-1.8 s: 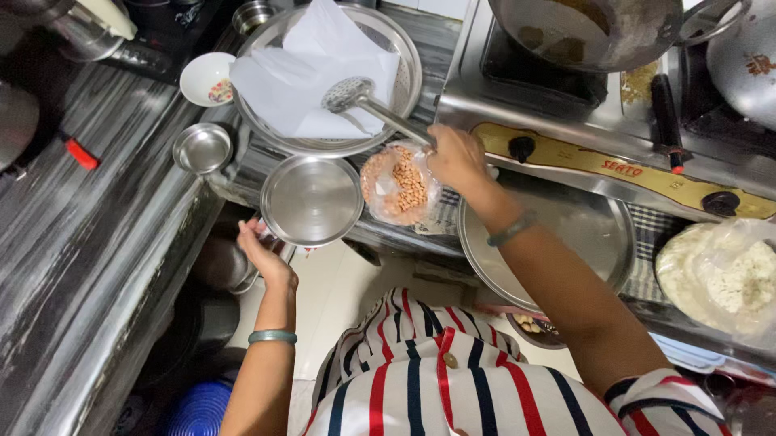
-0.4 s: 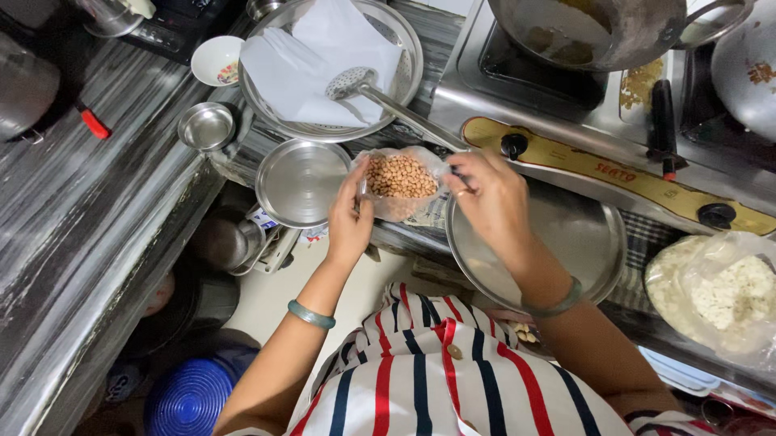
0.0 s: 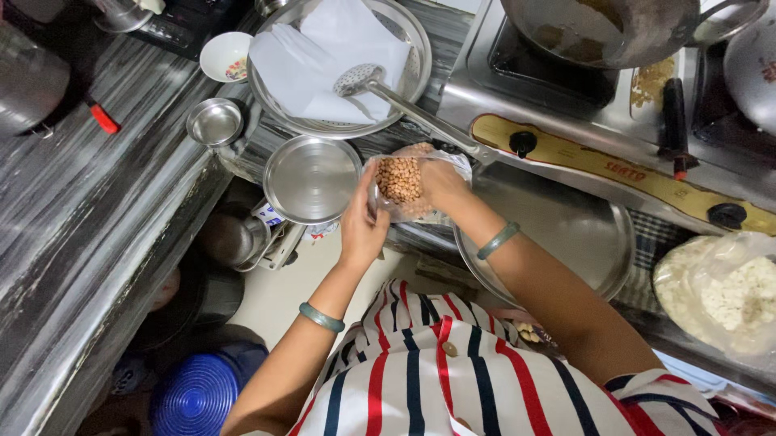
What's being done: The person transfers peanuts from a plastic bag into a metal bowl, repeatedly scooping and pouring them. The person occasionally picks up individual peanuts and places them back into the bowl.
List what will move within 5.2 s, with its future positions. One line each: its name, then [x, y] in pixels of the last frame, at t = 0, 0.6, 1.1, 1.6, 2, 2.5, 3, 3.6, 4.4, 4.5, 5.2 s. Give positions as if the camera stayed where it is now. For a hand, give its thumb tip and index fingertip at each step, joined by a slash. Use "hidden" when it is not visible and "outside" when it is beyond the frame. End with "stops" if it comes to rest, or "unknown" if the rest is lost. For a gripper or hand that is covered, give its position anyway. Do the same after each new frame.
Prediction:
clear plastic bag of peanuts: [415, 185] [419, 186] [422, 187] [424, 188] [436, 176] [430, 175] [430, 188] [426, 184] [417, 185] [417, 184] [427, 186]
handful of peanuts: hidden hidden [403, 184] [412, 173] [364, 155] [321, 188] [305, 191] stops
left hand: [380, 212]/[368, 164] [383, 212]/[367, 161] [387, 206]/[369, 155] [389, 201]/[368, 151] [398, 220]/[382, 188] [402, 236]/[392, 203] [403, 235]/[383, 187] [401, 226]/[378, 175] [395, 220]/[374, 171] [397, 219]/[375, 170] [403, 206]/[384, 155]
right hand: [423, 181]/[422, 173] [397, 194]/[406, 163] [399, 169]/[396, 163] [421, 152]/[414, 157] [373, 133]/[372, 145] [324, 169]/[323, 176] [383, 163]/[385, 166] [443, 184]/[430, 171] [394, 187]/[404, 170] [393, 188]/[398, 162] [423, 147]/[414, 158]

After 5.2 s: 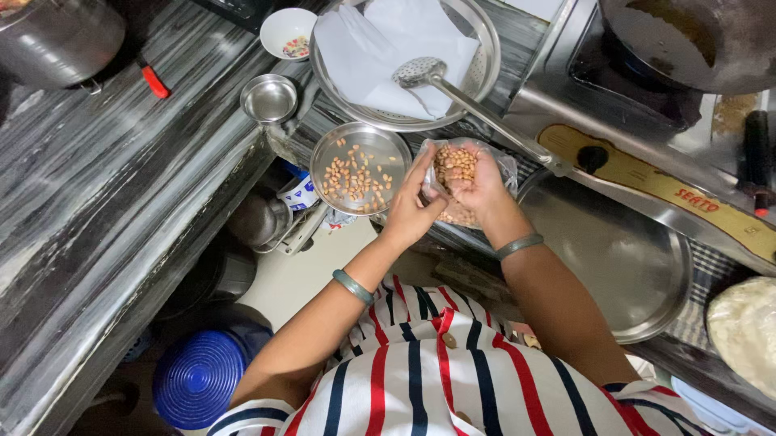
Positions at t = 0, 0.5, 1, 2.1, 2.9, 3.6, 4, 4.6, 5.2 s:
handful of peanuts: [457, 165] [465, 162] [392, 157] hidden hidden hidden hidden hidden hidden
left hand: [443, 198]/[431, 144] [431, 194]/[428, 166] [380, 168]/[378, 170] [298, 181]/[309, 179] [334, 187]/[335, 187] [336, 206]/[350, 212] [338, 198]/[350, 197] [331, 196]/[344, 201] [341, 139]/[339, 137]
right hand: [465, 142]/[454, 151] [466, 140]/[463, 149] [389, 137]/[385, 147] [396, 147]/[379, 135] [396, 173]/[392, 171] [355, 186]/[348, 183] [363, 185]/[365, 187] [369, 159]/[358, 150] [419, 177]/[402, 151]

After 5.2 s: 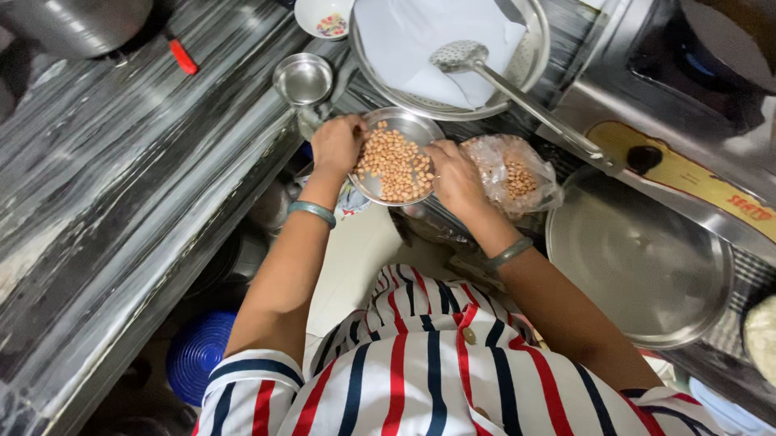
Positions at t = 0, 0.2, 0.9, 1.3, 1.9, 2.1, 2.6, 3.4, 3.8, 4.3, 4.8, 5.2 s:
left hand: [365, 133]/[362, 131] [351, 126]/[351, 127] [298, 183]/[295, 194] [354, 184]/[358, 192] [352, 177]/[355, 183] [348, 170]/[350, 172] [340, 148]/[345, 159] [342, 174]/[350, 176] [337, 183]/[348, 188] [360, 203]/[375, 215] [375, 212]/[383, 227] [366, 213]/[373, 228]
right hand: [443, 175]/[427, 148] [440, 169]/[427, 144] [418, 156]/[396, 142] [413, 145]/[392, 133] [425, 132]/[428, 112] [439, 127]/[443, 126] [447, 148]/[443, 145] [426, 166]/[412, 156] [416, 153]/[408, 140] [416, 165]/[410, 161] [411, 172]/[410, 173] [411, 162]/[413, 167]

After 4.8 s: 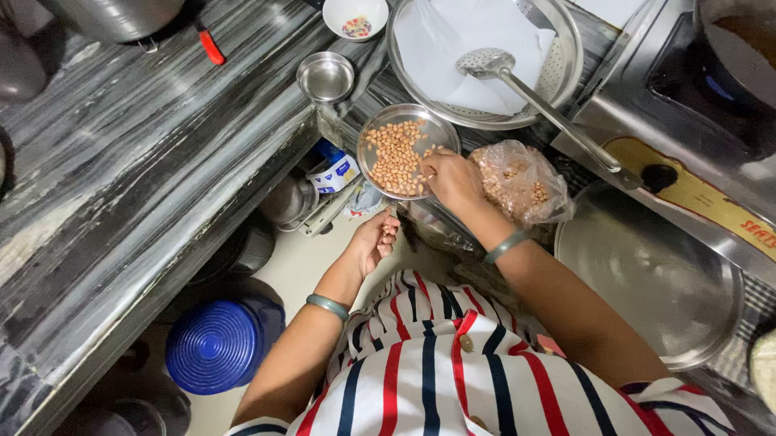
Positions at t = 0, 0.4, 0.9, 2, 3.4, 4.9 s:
clear plastic bag of peanuts: [520, 183] [520, 183] [520, 183] [499, 183] [493, 188] [486, 189]
left hand: [387, 209]/[393, 224] [378, 209]/[383, 224] [367, 200]/[376, 213] [467, 192]/[460, 195] [461, 185]/[450, 197] [463, 188]/[449, 202]
right hand: [427, 171]/[425, 172] [427, 162]/[429, 167] [452, 149]/[443, 146] [502, 222]/[476, 206] [501, 199]/[496, 180] [469, 169]/[474, 162]

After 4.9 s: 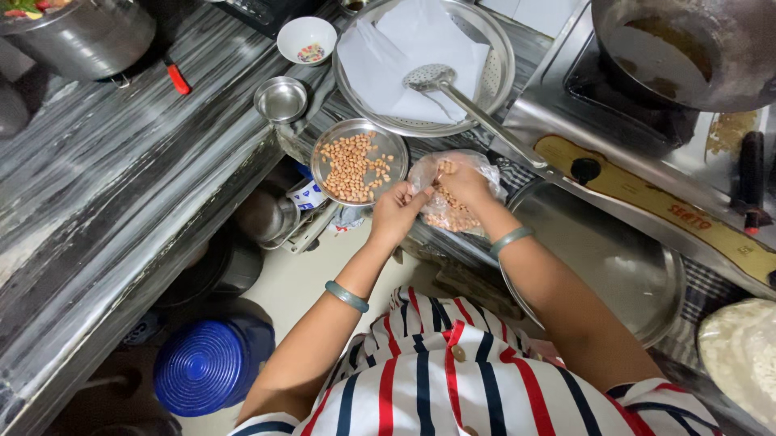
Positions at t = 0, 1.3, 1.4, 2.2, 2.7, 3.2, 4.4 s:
clear plastic bag of peanuts: [453, 191] [465, 183] [465, 183] [472, 182] [474, 185] [468, 188] [486, 183]
handful of peanuts: [446, 170] [479, 176] [479, 176] [491, 177] [499, 178] [494, 177] [490, 194]
left hand: [429, 192]/[417, 206] [368, 133]/[365, 136] [359, 126]/[356, 135] [467, 189]/[471, 180] [490, 188]/[481, 185] [457, 181]/[448, 179] [463, 164]/[457, 163]
right hand: [439, 173]/[444, 167] [495, 159]/[477, 153] [498, 160]/[480, 156] [500, 158]/[489, 152] [515, 155]/[486, 150] [516, 154]/[491, 148] [512, 168]/[478, 164]

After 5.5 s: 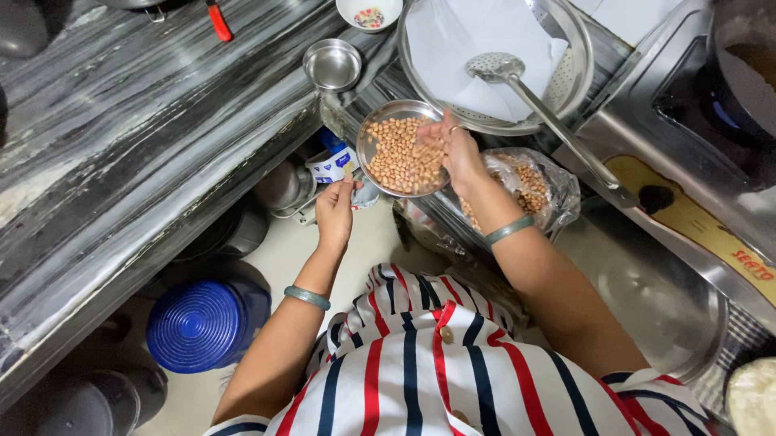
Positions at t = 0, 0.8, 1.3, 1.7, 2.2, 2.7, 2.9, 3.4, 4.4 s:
left hand: [347, 178]/[361, 189] [378, 184]/[373, 196] [387, 186]/[380, 198] [371, 184]/[369, 197] [372, 186]/[371, 198] [373, 188]/[370, 202] [373, 187]/[371, 200] [364, 184]/[374, 191] [373, 197]/[379, 204]
right hand: [451, 112]/[424, 134] [437, 159]/[424, 149] [435, 187]/[437, 185] [435, 188]/[433, 196] [422, 174]/[408, 154] [436, 149]/[426, 141] [443, 149]/[430, 138] [454, 168]/[443, 163] [451, 169]/[445, 167]

